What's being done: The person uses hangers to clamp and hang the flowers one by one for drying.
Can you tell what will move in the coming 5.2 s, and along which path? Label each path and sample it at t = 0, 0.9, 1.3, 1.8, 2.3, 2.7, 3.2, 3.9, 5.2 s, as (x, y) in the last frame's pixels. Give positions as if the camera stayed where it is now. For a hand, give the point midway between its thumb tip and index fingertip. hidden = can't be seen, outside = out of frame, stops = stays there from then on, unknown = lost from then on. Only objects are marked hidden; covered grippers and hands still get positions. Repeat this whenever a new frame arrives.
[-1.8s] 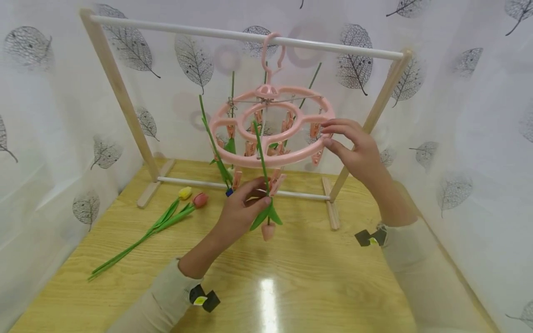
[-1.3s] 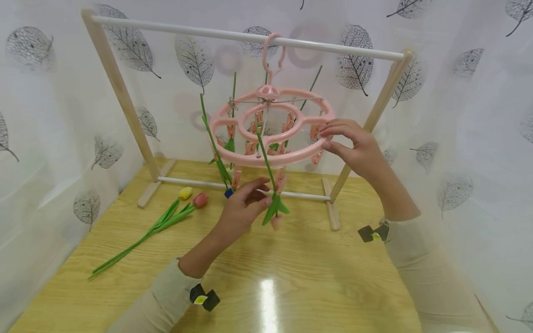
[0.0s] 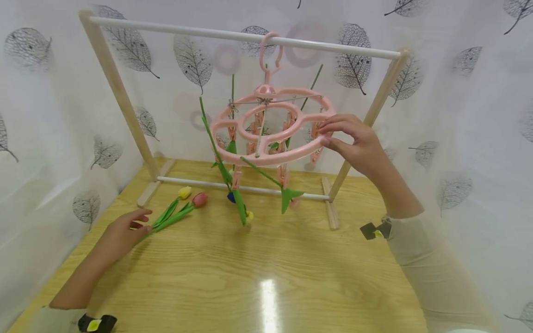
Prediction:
deep pink tulip: (163, 225) (162, 223) (165, 221) (187, 239) (224, 246) (251, 240) (270, 233) (280, 220) (283, 211)
left hand: (152, 220) (140, 238) (137, 234) (162, 243) (202, 246) (229, 240) (246, 232) (255, 222) (271, 213)
right hand: (322, 139) (320, 140) (317, 141) (316, 141) (315, 142) (315, 142) (317, 141) (321, 142) (283, 210)

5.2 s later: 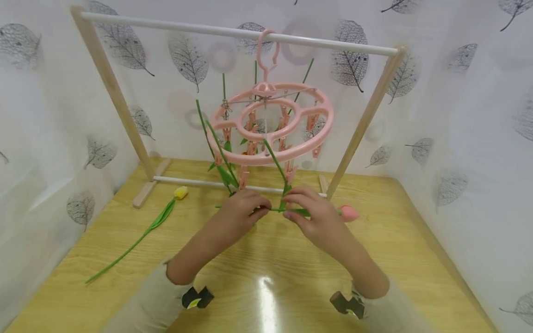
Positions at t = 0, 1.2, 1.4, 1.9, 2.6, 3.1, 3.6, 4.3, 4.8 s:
deep pink tulip: (283, 210) (283, 205) (285, 205) (294, 211) (288, 208) stops
left hand: (270, 212) (250, 196) (247, 182) (263, 195) (284, 207) (286, 209) (285, 208) (288, 211) (288, 212)
right hand: (282, 210) (286, 209) (286, 209) (288, 207) (289, 207) (288, 208) (289, 207) (297, 194) (296, 197)

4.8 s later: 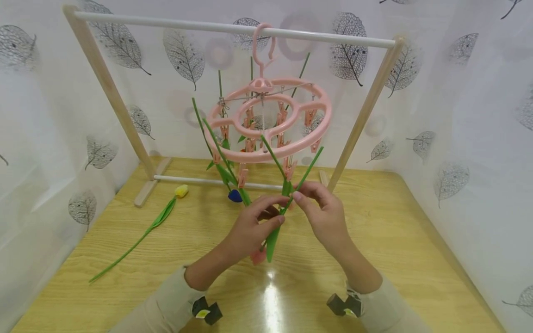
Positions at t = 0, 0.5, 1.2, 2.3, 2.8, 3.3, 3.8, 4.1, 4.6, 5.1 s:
deep pink tulip: (285, 207) (282, 205) (281, 204) (271, 197) (262, 191) stops
left hand: (287, 210) (284, 206) (283, 205) (274, 196) (264, 188) (257, 183) stops
right hand: (294, 194) (329, 152) (328, 113) (305, 142) (279, 147) (255, 147) (255, 146) (257, 144) (286, 133) (282, 163)

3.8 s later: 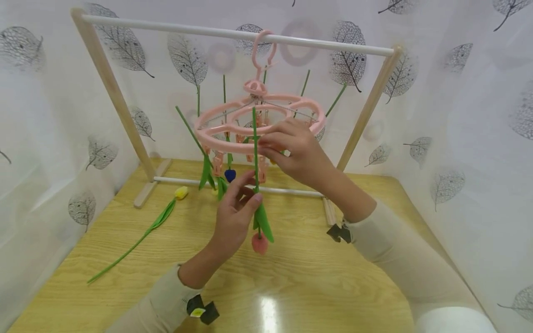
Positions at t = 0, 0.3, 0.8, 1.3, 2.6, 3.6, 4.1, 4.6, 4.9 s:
right hand: (257, 147) (260, 146) (288, 135) (284, 165) (275, 166) (273, 169) stops

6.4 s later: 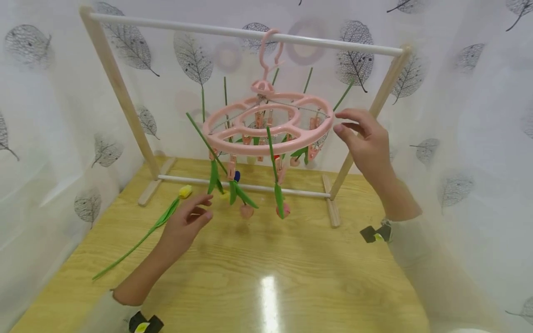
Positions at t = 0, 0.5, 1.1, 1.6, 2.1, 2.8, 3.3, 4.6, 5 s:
yellow tulip: (152, 229) (152, 229) (151, 231) (153, 230) (153, 235) (156, 233) (166, 235) (212, 248) (245, 251)
left hand: (211, 204) (162, 221) (145, 234) (145, 235) (145, 239) (149, 235) (160, 239) (206, 247) (237, 251)
right hand: (335, 121) (326, 115) (324, 121) (323, 124) (321, 125) stops

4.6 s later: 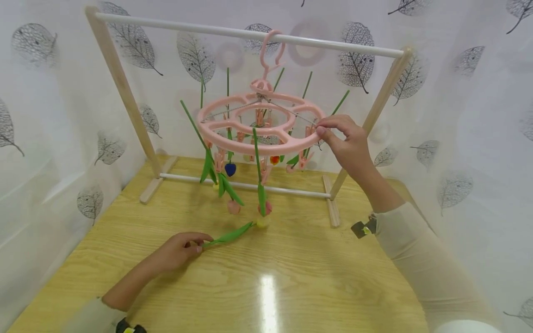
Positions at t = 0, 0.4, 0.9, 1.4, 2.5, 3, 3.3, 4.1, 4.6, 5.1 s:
yellow tulip: (213, 243) (246, 247) (273, 229) (285, 209) (284, 210) (280, 209) (283, 210) (292, 206) (290, 207) (288, 210)
left hand: (207, 244) (238, 249) (260, 231) (270, 210) (268, 208) (253, 189) (253, 180) (284, 200) (288, 206) (290, 210)
right hand: (318, 128) (319, 125) (323, 123) (308, 175) (279, 208) (278, 209) (280, 207) (294, 201) stops

